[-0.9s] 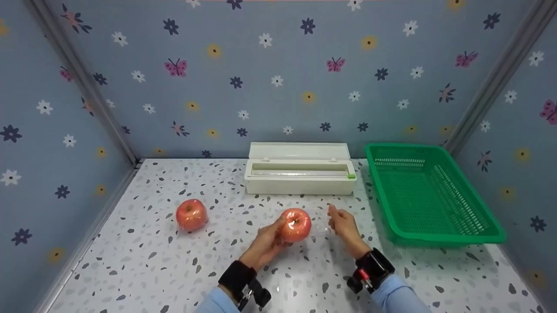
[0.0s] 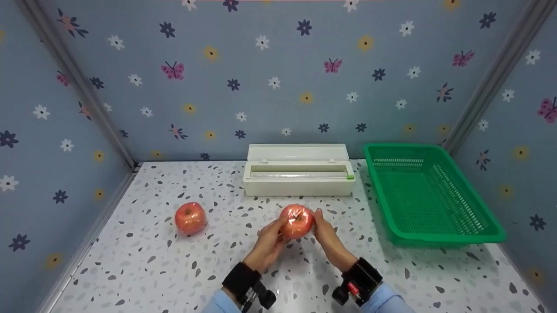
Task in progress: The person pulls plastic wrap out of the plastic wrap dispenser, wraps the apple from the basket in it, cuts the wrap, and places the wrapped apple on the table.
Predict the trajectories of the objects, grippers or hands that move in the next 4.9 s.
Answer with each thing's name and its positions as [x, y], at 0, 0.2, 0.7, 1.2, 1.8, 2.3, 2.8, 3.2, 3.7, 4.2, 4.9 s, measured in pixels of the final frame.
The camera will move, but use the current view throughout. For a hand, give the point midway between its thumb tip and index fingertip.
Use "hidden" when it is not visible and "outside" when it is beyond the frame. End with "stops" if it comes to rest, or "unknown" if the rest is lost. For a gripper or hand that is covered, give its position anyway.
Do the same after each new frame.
red apple in clear plastic wrap: [297, 221] [297, 221] [300, 226] [300, 230] [301, 232] [305, 236] [306, 235] [305, 234] [301, 236] [289, 230] [235, 210]
left hand: [282, 212] [282, 211] [286, 217] [287, 222] [286, 223] [293, 230] [292, 227] [294, 226] [296, 229] [283, 222] [231, 204]
right hand: [307, 204] [307, 205] [305, 209] [300, 212] [302, 214] [299, 218] [299, 219] [299, 218] [295, 220] [294, 220] [317, 222]

